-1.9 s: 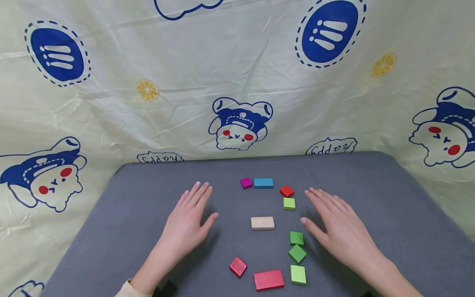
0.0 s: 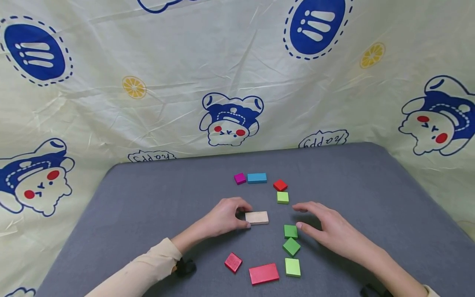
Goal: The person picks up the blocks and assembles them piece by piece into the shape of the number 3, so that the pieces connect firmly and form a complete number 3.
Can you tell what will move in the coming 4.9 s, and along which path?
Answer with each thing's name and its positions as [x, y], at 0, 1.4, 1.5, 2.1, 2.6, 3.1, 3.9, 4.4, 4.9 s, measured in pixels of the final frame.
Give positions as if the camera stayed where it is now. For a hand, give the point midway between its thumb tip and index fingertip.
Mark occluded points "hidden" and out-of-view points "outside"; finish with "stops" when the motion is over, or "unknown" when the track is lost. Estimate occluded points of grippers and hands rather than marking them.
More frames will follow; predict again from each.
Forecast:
natural wood rectangular block: [257, 218] [240, 220] stops
green square block: [291, 232] [291, 232] [291, 232] [290, 230] [290, 229] [290, 228] [276, 218] [266, 219] [259, 218]
left hand: [259, 217] [243, 219] stops

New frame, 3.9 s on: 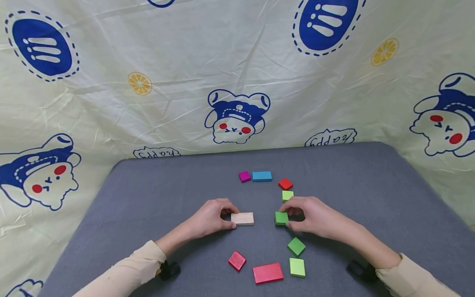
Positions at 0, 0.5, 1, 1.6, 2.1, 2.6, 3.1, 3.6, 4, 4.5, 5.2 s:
green square block: [281, 218] [272, 218] [264, 217] [260, 218] stops
light green square block: [288, 196] [288, 196] [288, 196] [288, 196] [288, 196] [288, 196] [288, 196] [288, 196] [287, 197] [283, 198] [263, 202]
right hand: [292, 218] [282, 218] [274, 216] [270, 218] [269, 218] [269, 218] [281, 212] [299, 200] [298, 197] [294, 198] [275, 202]

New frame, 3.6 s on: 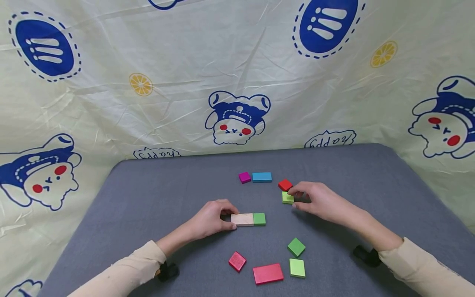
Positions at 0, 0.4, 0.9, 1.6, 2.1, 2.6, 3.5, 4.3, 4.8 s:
light green square block: [287, 198] [287, 198] [283, 199] [264, 202] [258, 206] stops
right hand: [299, 201] [298, 197] [294, 199] [275, 203] [269, 205] [269, 206] [268, 207] [279, 208] [292, 224]

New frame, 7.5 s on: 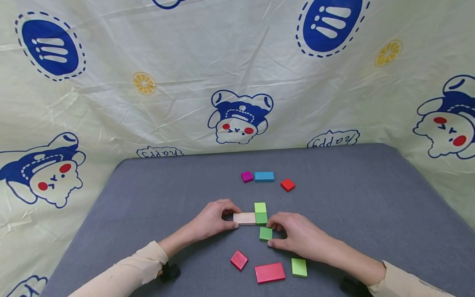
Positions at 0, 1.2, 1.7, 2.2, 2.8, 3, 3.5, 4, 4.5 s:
right hand: [276, 235] [273, 233] [273, 233] [276, 232] [293, 241] [297, 249] [306, 265] [308, 268] [305, 261]

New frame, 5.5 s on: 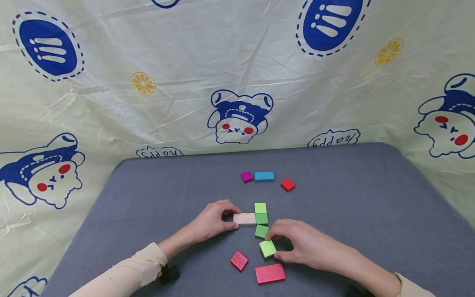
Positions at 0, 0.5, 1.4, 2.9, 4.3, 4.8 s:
light green square block: [267, 248] [259, 247] [256, 247] stops
right hand: [277, 247] [269, 247] [267, 246] [266, 244] [284, 271] [285, 273]

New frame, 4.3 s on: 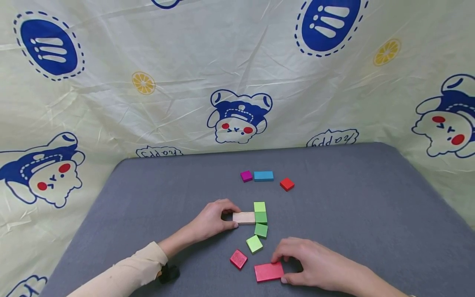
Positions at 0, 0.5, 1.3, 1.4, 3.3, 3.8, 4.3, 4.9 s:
red square block: [238, 259] [238, 259] [238, 259] [238, 259] [222, 250] [213, 243] stops
left hand: [248, 218] [248, 217] [245, 216] [244, 215] [233, 249] [223, 243] stops

